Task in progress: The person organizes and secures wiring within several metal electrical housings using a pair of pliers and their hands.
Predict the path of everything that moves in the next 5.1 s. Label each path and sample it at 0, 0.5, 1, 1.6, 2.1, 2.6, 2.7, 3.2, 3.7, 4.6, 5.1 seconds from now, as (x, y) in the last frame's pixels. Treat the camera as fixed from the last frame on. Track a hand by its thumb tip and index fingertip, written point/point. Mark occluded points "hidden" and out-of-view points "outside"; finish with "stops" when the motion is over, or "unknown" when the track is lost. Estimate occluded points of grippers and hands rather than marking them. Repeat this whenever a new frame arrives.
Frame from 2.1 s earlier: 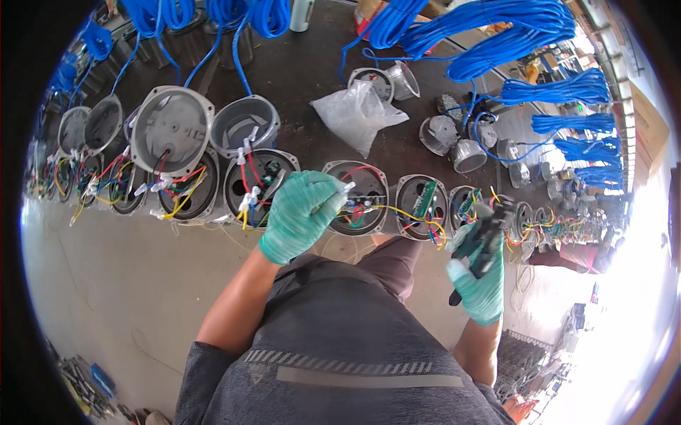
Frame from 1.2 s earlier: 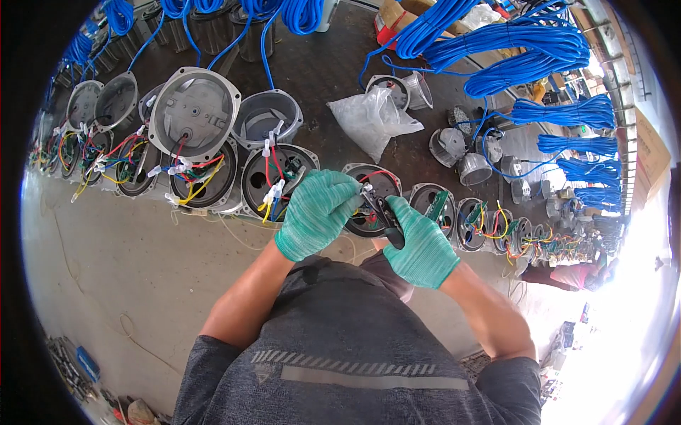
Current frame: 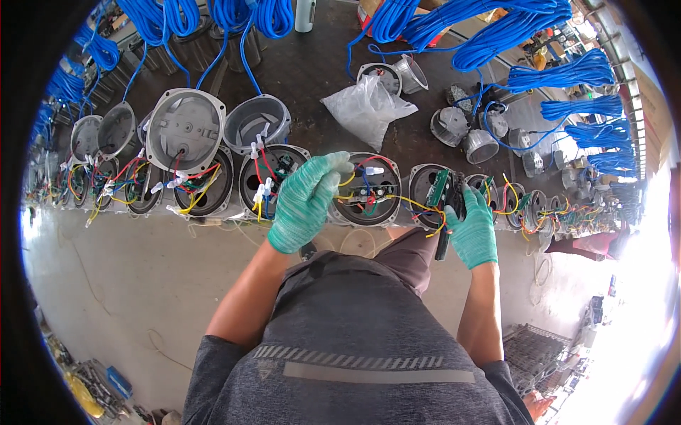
left hand: (335, 176)/(344, 158) (331, 173)/(338, 155) (328, 172)/(337, 154) (320, 178)/(328, 167) (336, 203)/(342, 192) (372, 153)/(373, 148) (370, 157)/(371, 153) (373, 161)/(372, 158) (373, 175)/(370, 162) (369, 180)/(371, 171) (370, 180)/(374, 172)
right hand: (448, 210)/(467, 185) (434, 225)/(439, 202) (404, 223)/(405, 217) (405, 232)/(406, 230) (405, 227)/(406, 223) (401, 232)/(403, 229) (403, 234)/(407, 231) (406, 183)/(401, 173) (388, 170)/(391, 160) (407, 163)/(403, 150) (385, 186)/(388, 184)

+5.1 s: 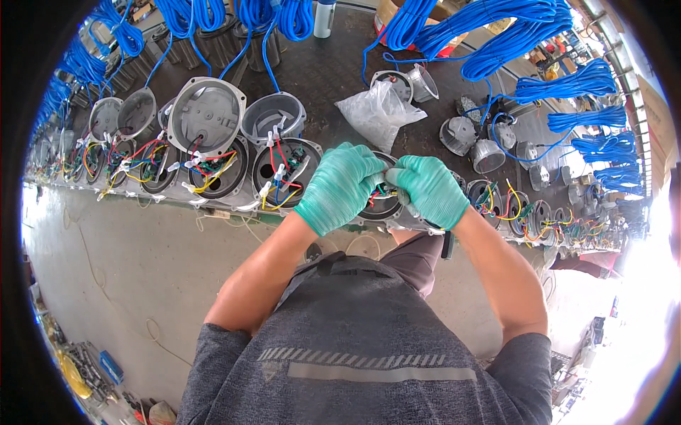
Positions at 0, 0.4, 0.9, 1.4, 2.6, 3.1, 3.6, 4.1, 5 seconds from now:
small white wire cap: hidden hidden hidden hidden hidden (410, 100) (389, 174) stops
right hand: (391, 182)/(394, 180) (401, 174)/(397, 160) (406, 165)/(402, 160) (394, 183)/(397, 179) (381, 114)/(376, 111) (416, 109)/(410, 104) (395, 175)/(393, 168) (488, 189)/(499, 174) (422, 262)/(443, 214)

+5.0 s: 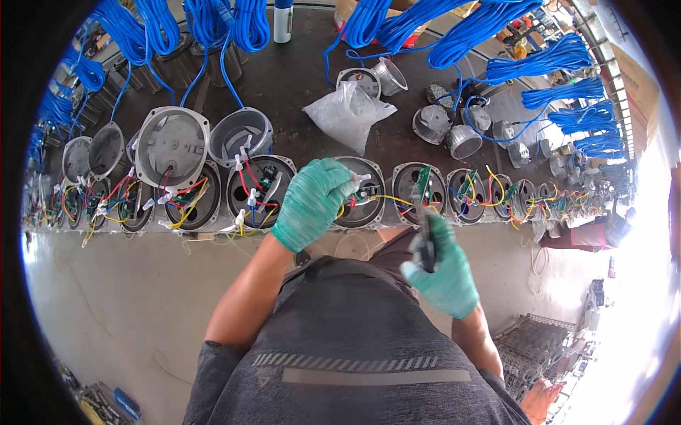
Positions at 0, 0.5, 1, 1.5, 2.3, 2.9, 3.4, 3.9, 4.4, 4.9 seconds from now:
black-handled crimping pliers: (426, 242) (378, 212) (375, 211) (457, 203) (440, 208) (458, 201) stops
left hand: (351, 185)/(351, 177) (349, 191)/(348, 177) (354, 188)/(352, 178) (337, 161)/(343, 155) (324, 182)/(329, 173) (314, 178)/(315, 170) (306, 185)/(313, 170) (299, 190)/(302, 171) stops
right hand: (410, 264)/(425, 212) (372, 250)/(384, 197) (375, 244)/(375, 206) (442, 211)/(463, 181) (451, 205)/(458, 190) (338, 229)/(335, 208) (365, 237)/(367, 221) (391, 205)/(392, 195) (425, 194)/(418, 189) (444, 167)/(436, 162)

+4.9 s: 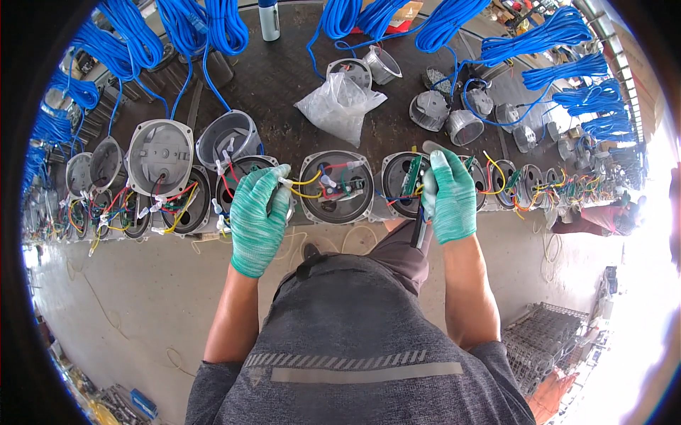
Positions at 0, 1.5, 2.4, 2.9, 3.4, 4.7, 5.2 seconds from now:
round metal cover with red and black leads: (349, 74) (349, 74) (349, 74) (282, 61) (279, 79) (292, 82) (265, 137)
coiled blue power cable: (339, 18) (339, 18) outside outside outside outside outside
left hand: (283, 187)/(284, 168) (323, 180)/(322, 158) (260, 24)/(262, 35) outside outside (290, 62)/(317, 22) (200, 130)/(241, 81)
right hand: (435, 155)/(427, 150) (360, 202)/(360, 189) (415, 239)/(415, 226) (383, 232)/(380, 214) (386, 200)/(381, 186) outside (385, 185)/(354, 185)

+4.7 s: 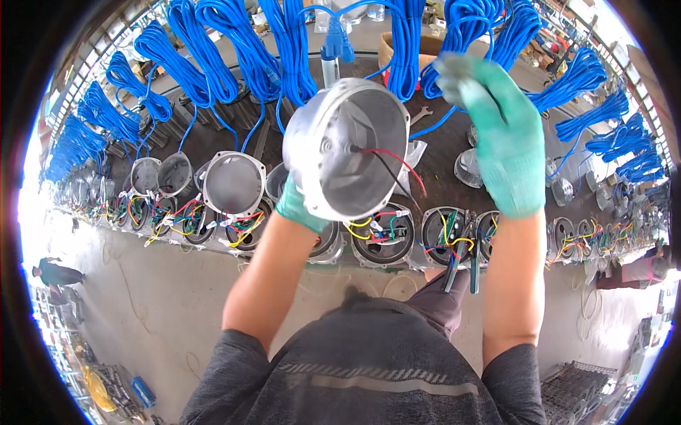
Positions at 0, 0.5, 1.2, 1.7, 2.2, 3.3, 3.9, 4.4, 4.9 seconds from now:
round metal cover with red and black leads: (349, 149) (328, 186) (297, 198) (341, 214) (326, 188) (347, 195) stops
left hand: (348, 135)/(367, 103) (278, 174)/(312, 142) (255, 196)/(284, 160) (308, 199)/(343, 182) (326, 240)/(339, 237) (362, 210)/(371, 196) (361, 202)/(362, 201) (375, 211)/(374, 208) (384, 228)/(388, 220)
right hand: (464, 80)/(448, 61) (411, 230)/(391, 230) (464, 308)/(471, 284) (400, 223)/(394, 233) (369, 169)/(378, 162) (373, 201)/(382, 195) (375, 248)/(383, 231) (374, 248)/(380, 235) (406, 253)/(408, 246)

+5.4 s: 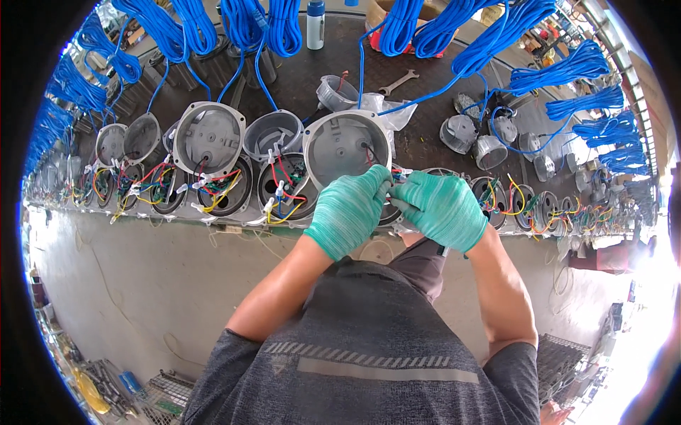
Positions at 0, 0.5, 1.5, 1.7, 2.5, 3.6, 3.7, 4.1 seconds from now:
left hand: (384, 187)/(383, 182) (390, 191)/(392, 185) (383, 186)/(388, 184) (390, 188)/(395, 187) (387, 207)/(390, 196) (377, 200)/(387, 191) (379, 196)/(388, 190) (381, 196)/(384, 188)
right hand: (401, 207)/(398, 198) (406, 201)/(403, 194) (407, 206)/(393, 192) (412, 207)/(404, 198) (402, 195)/(399, 184) (397, 206)/(395, 188) (395, 205)/(393, 189) (400, 195)/(389, 205)

